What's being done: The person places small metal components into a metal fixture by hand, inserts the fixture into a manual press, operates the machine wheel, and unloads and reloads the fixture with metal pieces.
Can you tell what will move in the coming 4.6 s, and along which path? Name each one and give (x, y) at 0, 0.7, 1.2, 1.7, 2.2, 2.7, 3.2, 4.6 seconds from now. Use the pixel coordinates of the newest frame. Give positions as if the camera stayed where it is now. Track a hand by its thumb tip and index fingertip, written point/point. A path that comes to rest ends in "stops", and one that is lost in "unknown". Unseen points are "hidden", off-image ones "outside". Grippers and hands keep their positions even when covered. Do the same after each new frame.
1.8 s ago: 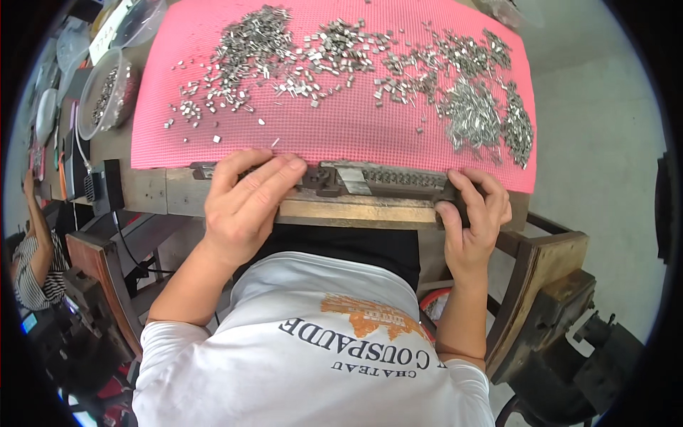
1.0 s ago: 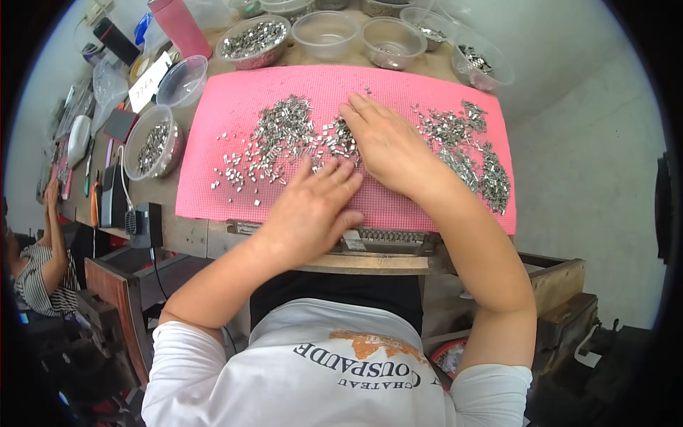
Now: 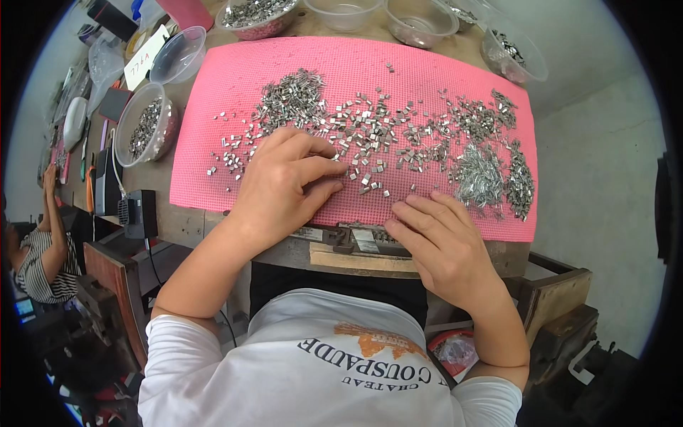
small metal link piece: (385, 193) (385, 193) (396, 197) (386, 188) (385, 189) (394, 195) (390, 235) hidden
square metal link piece: hidden hidden hidden (352, 185) (353, 186) (353, 184) (383, 238) hidden
left hand: (331, 185)/(337, 166) (333, 180)/(343, 172) (342, 188)/(342, 179) (336, 191)/(339, 179) (338, 192)/(343, 179) (340, 188)/(338, 183) (362, 241)/(375, 232) (348, 233)/(371, 218)
right hand: (417, 247)/(394, 223) (418, 231)/(407, 207) (398, 210)/(400, 197) (393, 197)/(395, 191) (393, 200)/(392, 190) (402, 205)/(402, 197) (394, 244)/(395, 231) (386, 243)/(383, 228)

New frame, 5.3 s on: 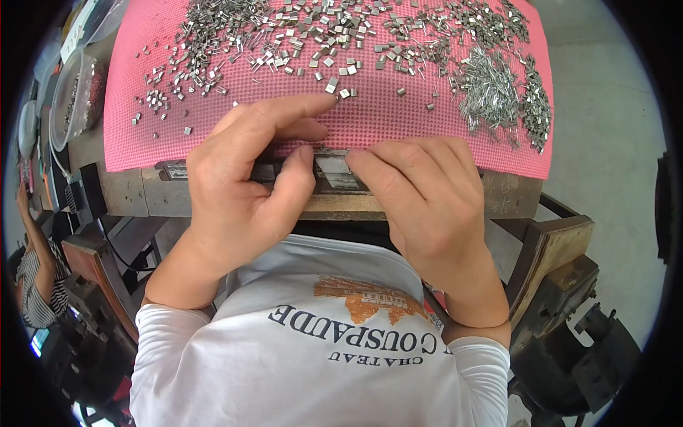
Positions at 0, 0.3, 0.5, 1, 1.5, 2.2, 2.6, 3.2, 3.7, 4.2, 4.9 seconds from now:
small metal link piece: (401, 92) (401, 92) (401, 92) (401, 92) (401, 93) (395, 99) (383, 102) (324, 105) (299, 105) (402, 94) (386, 91)
left hand: (296, 148)/(320, 96) (298, 109)/(308, 88) (303, 90)/(319, 73) (308, 85)/(321, 75) (311, 93)/(324, 75) (304, 89)/(317, 76) (296, 105)/(302, 89) (284, 108)/(284, 96) (279, 119)/(278, 108) (286, 119)/(288, 108) (292, 119)/(295, 104)
right hand: (372, 190)/(368, 161) (419, 135)/(413, 113) (430, 122)/(439, 108) (429, 115)/(434, 106) (410, 108)/(418, 101) (405, 111)/(403, 97) (392, 114)/(392, 99) (346, 117)/(338, 102) (319, 112)/(318, 103) (411, 105)/(411, 93) (399, 103)/(402, 90)

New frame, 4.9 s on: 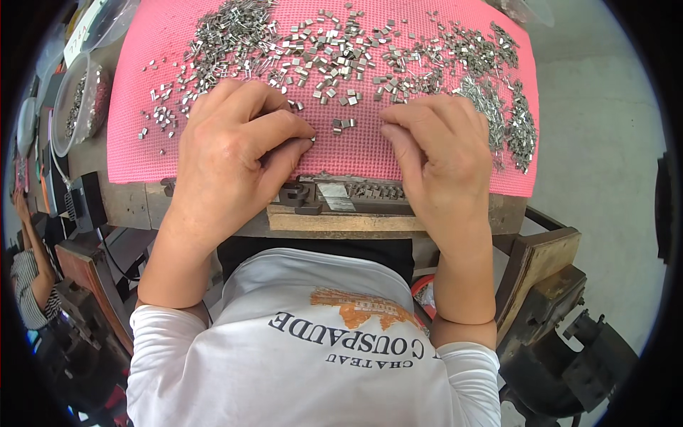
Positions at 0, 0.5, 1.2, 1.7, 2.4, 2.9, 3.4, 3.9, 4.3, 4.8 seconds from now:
small metal link piece: (382, 122) (395, 124) (409, 133) (394, 189) hidden hidden hidden hidden hidden hidden
square metal link piece: (313, 139) (313, 138) (313, 135) (387, 193) hidden hidden hidden hidden hidden hidden
left hand: (293, 143)/(297, 130) (292, 142)/(294, 132) (293, 142)/(293, 134) (360, 197)/(375, 190) (348, 203)/(361, 185) (337, 205)/(348, 187) (343, 202)/(352, 183) (317, 151)/(335, 130) (325, 134)/(312, 120) (306, 124)/(305, 113)
right hand: (393, 130)/(396, 119) (404, 134)/(410, 126) (415, 140)/(419, 131) (410, 200)/(406, 185) (410, 198)/(407, 185) (401, 205)/(405, 190) (392, 197)/(394, 188) (387, 202)/(388, 189) (372, 148)/(367, 132) (356, 127)/(351, 115)

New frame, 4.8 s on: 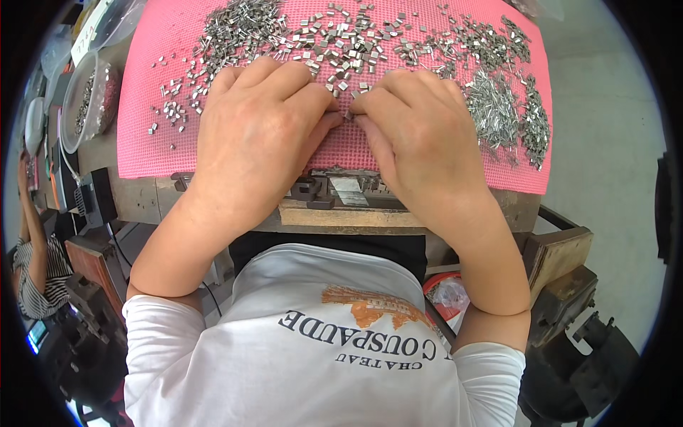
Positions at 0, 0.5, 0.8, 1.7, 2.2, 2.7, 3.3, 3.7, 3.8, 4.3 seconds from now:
hinged metal fixture: (344, 191) (344, 191) (344, 191) (344, 191) (344, 191) (338, 188) (429, 203) (397, 184) (397, 185) (388, 186)
left hand: (318, 118)/(317, 106) (321, 125)/(325, 109) (323, 125)/(322, 115) (382, 186)/(404, 180) (339, 198)/(362, 173) (195, 191)/(170, 172) (381, 209)/(460, 197) (376, 194)/(417, 127) (377, 195)/(418, 137) (369, 192)/(407, 162)
right hand: (368, 120)/(363, 108) (372, 119)/(359, 103) (364, 117)/(361, 111) (427, 196)/(435, 186) (427, 195)/(435, 186) (427, 190)/(438, 182) (444, 193)/(466, 170) (416, 233)/(450, 194) (419, 233)/(447, 197) (406, 249)/(454, 208)

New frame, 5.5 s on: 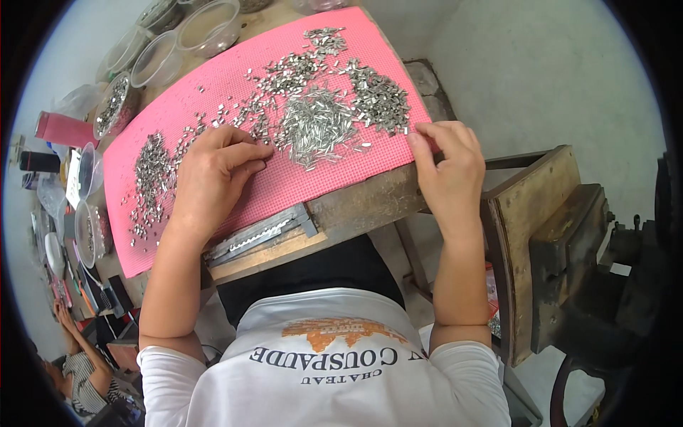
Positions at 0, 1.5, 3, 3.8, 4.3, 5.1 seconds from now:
thin metal piece: (411, 132) (402, 147) (298, 219) hidden hidden hidden
left hand: (256, 166)/(264, 149) (253, 205)/(250, 200) (273, 242)/(274, 224) (248, 192)/(261, 172) (259, 164)/(259, 152) (257, 184)/(255, 175)
right hand: (414, 138)/(419, 132) (400, 157)/(406, 147) (314, 217)/(303, 212) (307, 175)/(294, 163) (295, 146)/(299, 146) (312, 222)/(303, 216)

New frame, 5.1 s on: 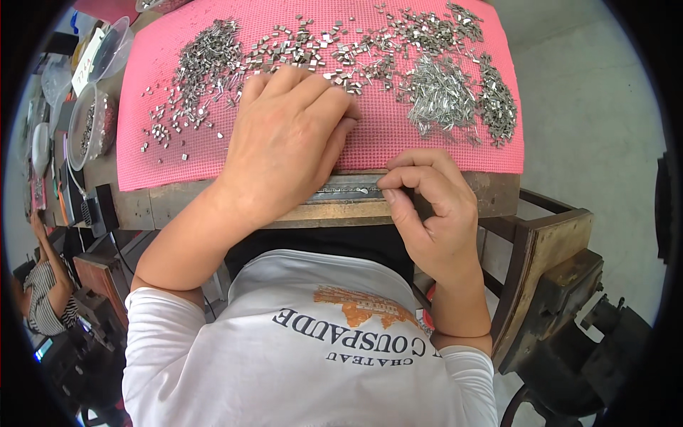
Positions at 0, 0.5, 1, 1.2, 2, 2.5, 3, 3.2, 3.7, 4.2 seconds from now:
hinged metal fixture: (336, 192) (336, 192) (376, 187) (376, 184) (388, 189) (371, 187) stops
left hand: (341, 128)/(345, 117) (338, 185)/(345, 175) (343, 189)/(354, 179) (343, 190)/(359, 181) (358, 192)/(371, 181) (340, 187)/(350, 183) (334, 187)/(347, 181) (338, 191)/(356, 178) unknown
right hand: (390, 193)/(388, 184) (390, 197)/(385, 185) (407, 189)/(401, 164) (406, 187)/(401, 163) (421, 192)/(414, 173) (414, 192)/(412, 172) unknown

